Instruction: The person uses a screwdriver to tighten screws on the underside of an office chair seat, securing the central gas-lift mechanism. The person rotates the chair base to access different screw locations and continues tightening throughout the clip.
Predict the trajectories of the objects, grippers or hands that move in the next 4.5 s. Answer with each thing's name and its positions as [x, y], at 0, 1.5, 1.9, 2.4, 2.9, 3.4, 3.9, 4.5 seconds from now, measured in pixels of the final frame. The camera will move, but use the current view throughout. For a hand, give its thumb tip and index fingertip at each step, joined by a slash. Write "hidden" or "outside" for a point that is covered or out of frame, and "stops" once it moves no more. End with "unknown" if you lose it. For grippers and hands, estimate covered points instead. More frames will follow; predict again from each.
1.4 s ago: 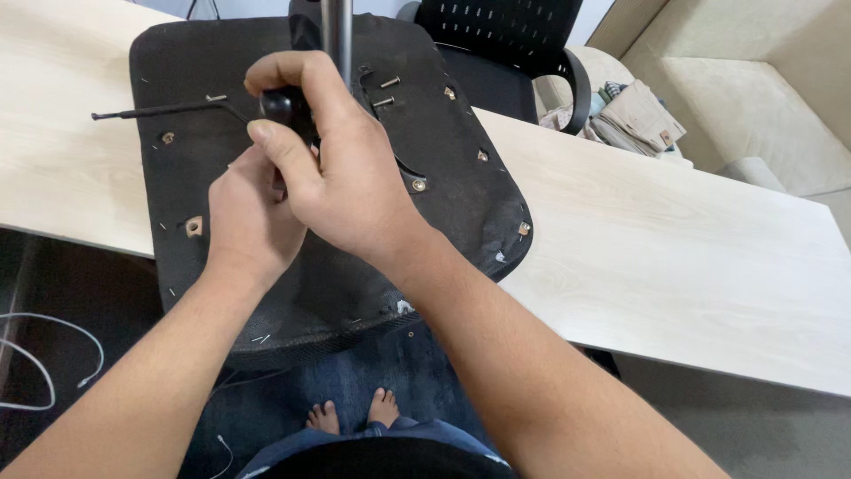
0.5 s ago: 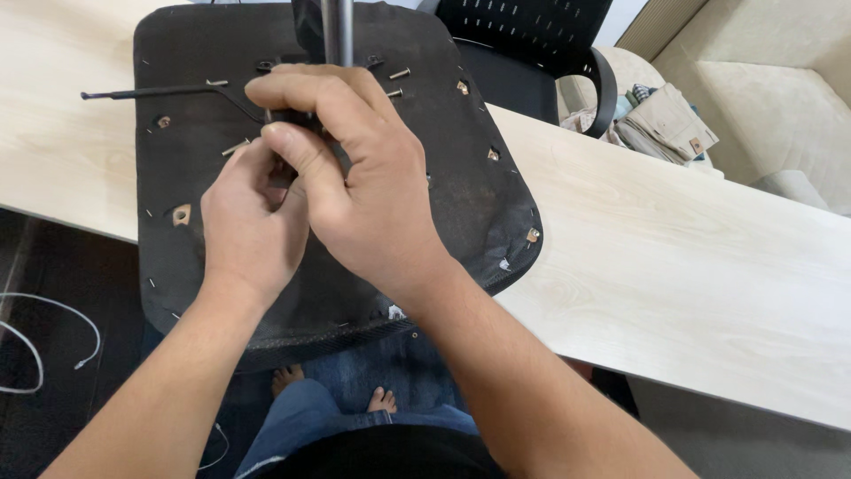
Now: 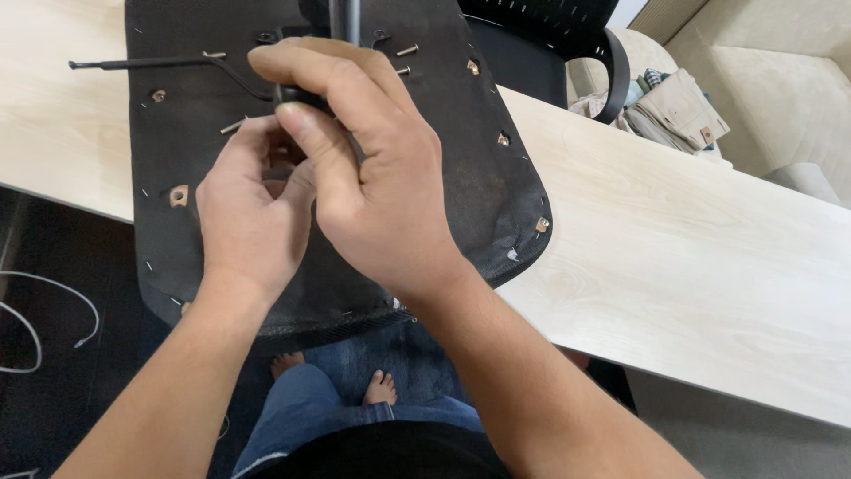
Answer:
black-handled screwdriver: [290, 126] [268, 92] [264, 94] [267, 100] [258, 108] [260, 104] [268, 99] [259, 107]
left hand: [321, 154]/[305, 128] [303, 128]/[277, 102] [303, 117]/[277, 95] [309, 116]/[274, 100] [303, 123]/[262, 90] [306, 129]/[265, 97] [312, 128]/[264, 110] [300, 123]/[267, 99]
right hand: [292, 109]/[274, 75] [231, 0]/outside outside [224, 13]/outside [194, 24]/outside [215, 35]/outside [221, 11]/outside [204, 17]/outside

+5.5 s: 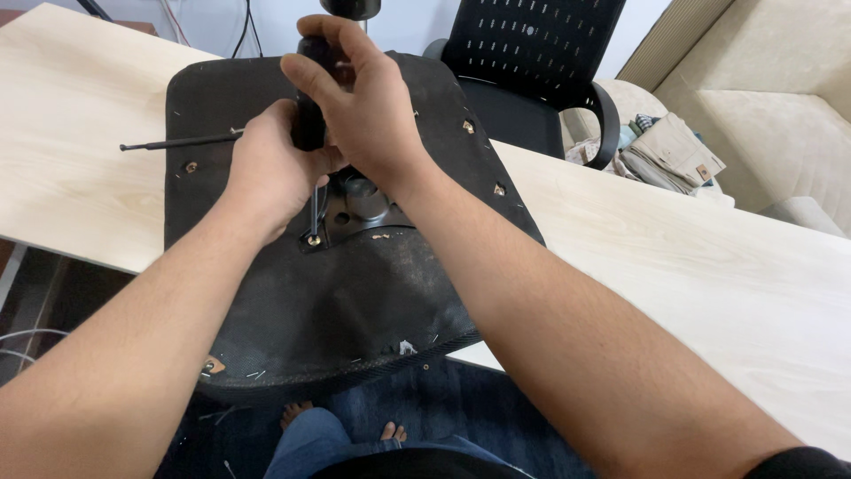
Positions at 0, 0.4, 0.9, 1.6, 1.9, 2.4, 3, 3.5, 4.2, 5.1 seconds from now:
black-handled screwdriver: [310, 133] [317, 130] [319, 124] [325, 123] [321, 124] [314, 125] [325, 127] [321, 127] [317, 121] [319, 118]
left hand: [346, 156]/[327, 138] [340, 151]/[308, 128] [343, 141]/[310, 114] [347, 139]/[313, 123] [343, 140]/[323, 129] [340, 133]/[335, 122] [353, 150]/[318, 131] [356, 154]/[312, 131] [343, 131]/[331, 127] [340, 128]/[325, 123]
right hand: [299, 79]/[309, 44] [302, 67]/[306, 33] [310, 58]/[310, 18] [311, 66]/[317, 17] [303, 63]/[309, 21] [297, 61]/[299, 17] [303, 63]/[314, 26] [303, 64]/[309, 29] [314, 47]/[300, 3] [316, 56]/[312, 19]

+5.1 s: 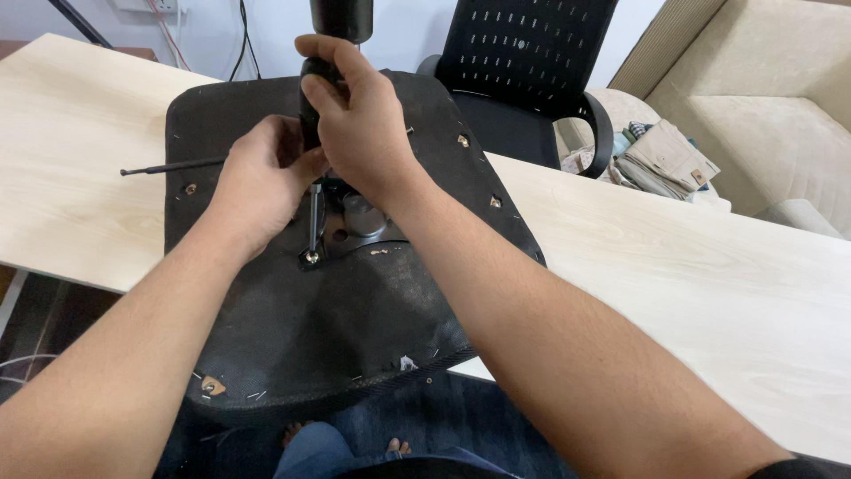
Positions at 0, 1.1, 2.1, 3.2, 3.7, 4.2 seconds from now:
left hand: [332, 150]/[317, 146] [331, 158]/[313, 148] [335, 157]/[327, 131] [338, 159]/[322, 150] [338, 163]/[332, 159] [335, 160]/[320, 159]

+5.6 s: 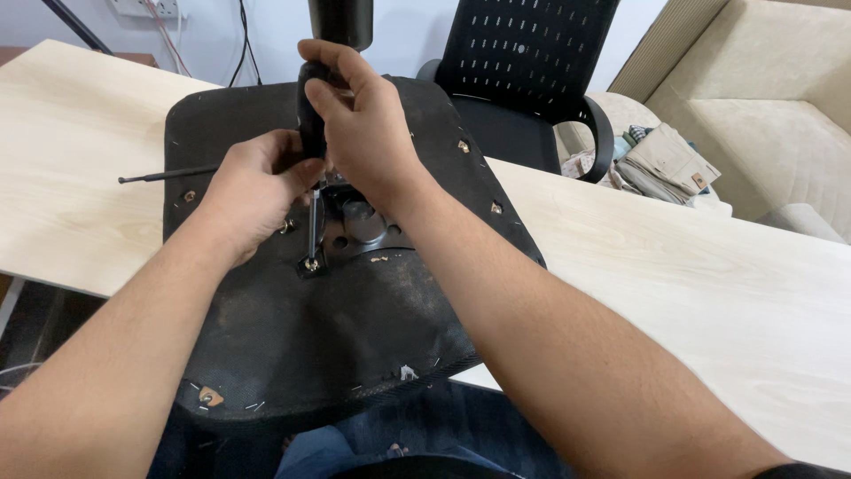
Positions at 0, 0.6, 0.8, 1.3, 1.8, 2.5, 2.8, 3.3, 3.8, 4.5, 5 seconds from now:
left hand: [325, 163]/[327, 162] [341, 170]/[322, 166] [339, 174]/[313, 162] [335, 165]/[318, 158] [338, 168]/[313, 154] [329, 163]/[323, 161] [334, 170]/[313, 159] [333, 170]/[306, 161] [320, 162]/[300, 145] [326, 159]/[312, 147] [324, 152]/[323, 143]
right hand: [313, 90]/[304, 54] [307, 86]/[300, 52] [290, 95]/[299, 59] [289, 93]/[296, 56] [286, 93]/[293, 54] [289, 90]/[297, 38] [280, 99]/[300, 51] [277, 92]/[292, 50] [299, 96]/[312, 58] [291, 86]/[290, 48] [296, 80]/[285, 42]

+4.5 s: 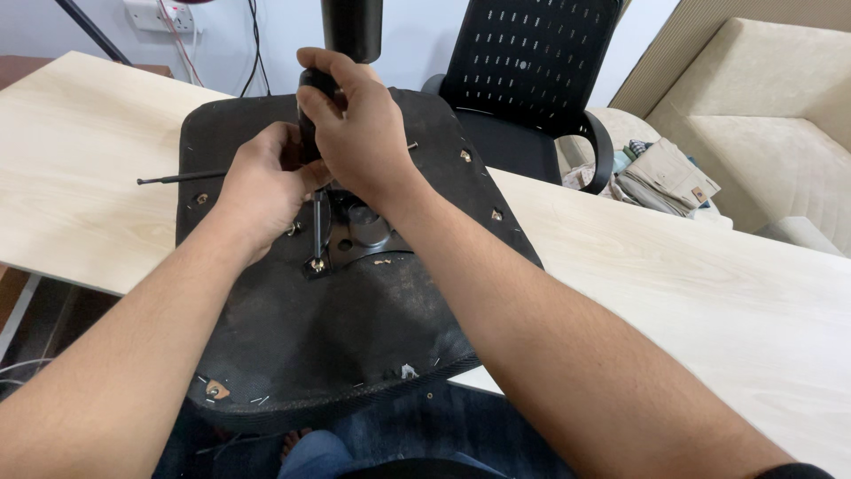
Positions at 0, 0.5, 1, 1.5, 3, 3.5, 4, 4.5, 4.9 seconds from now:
left hand: [335, 164]/[322, 152] [334, 157]/[333, 148] [333, 159]/[326, 148] [327, 167]/[326, 145] [341, 183]/[330, 165] [340, 183]/[325, 179] [338, 184]/[314, 169] [344, 186]/[326, 168] [342, 180]/[315, 166]
right hand: [303, 93]/[303, 56] [309, 87]/[299, 51] [303, 93]/[295, 48] [290, 108]/[287, 48] [296, 108]/[298, 74] [295, 104]/[308, 68] [298, 97]/[308, 62] [296, 106]/[303, 66] [299, 105]/[306, 64]

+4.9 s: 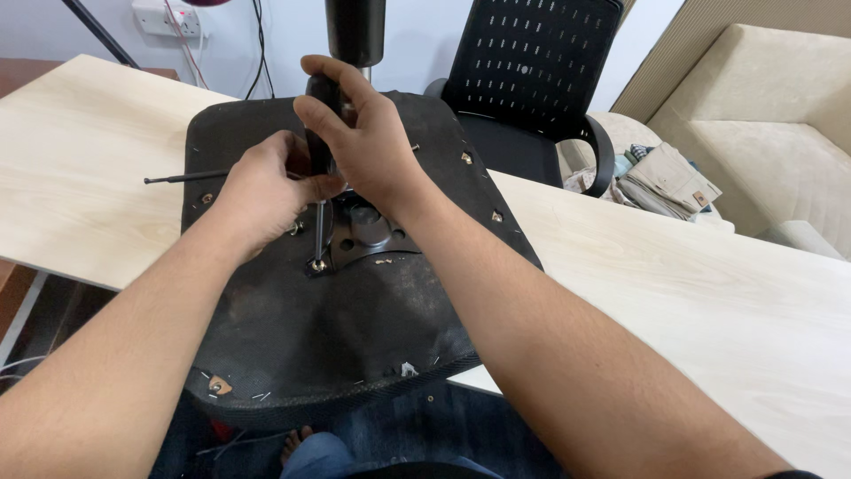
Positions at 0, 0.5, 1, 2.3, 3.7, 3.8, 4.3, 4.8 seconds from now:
black-handled screwdriver: [320, 161] [315, 161] [316, 161] [316, 159] [316, 162] [315, 163] [311, 167] [300, 181]
left hand: [344, 182]/[317, 168] [344, 184]/[331, 170] [341, 178]/[335, 178] [344, 174]/[338, 171] [338, 182]/[332, 176] [337, 184]/[330, 176] [341, 187]/[336, 178] [327, 201]/[326, 177]
right hand: [303, 107]/[309, 68] [305, 109]/[307, 69] [307, 95]/[306, 59] [309, 100]/[295, 56] [303, 96]/[294, 63] [309, 96]/[295, 62] [295, 107]/[283, 74] [264, 151]/[269, 109]

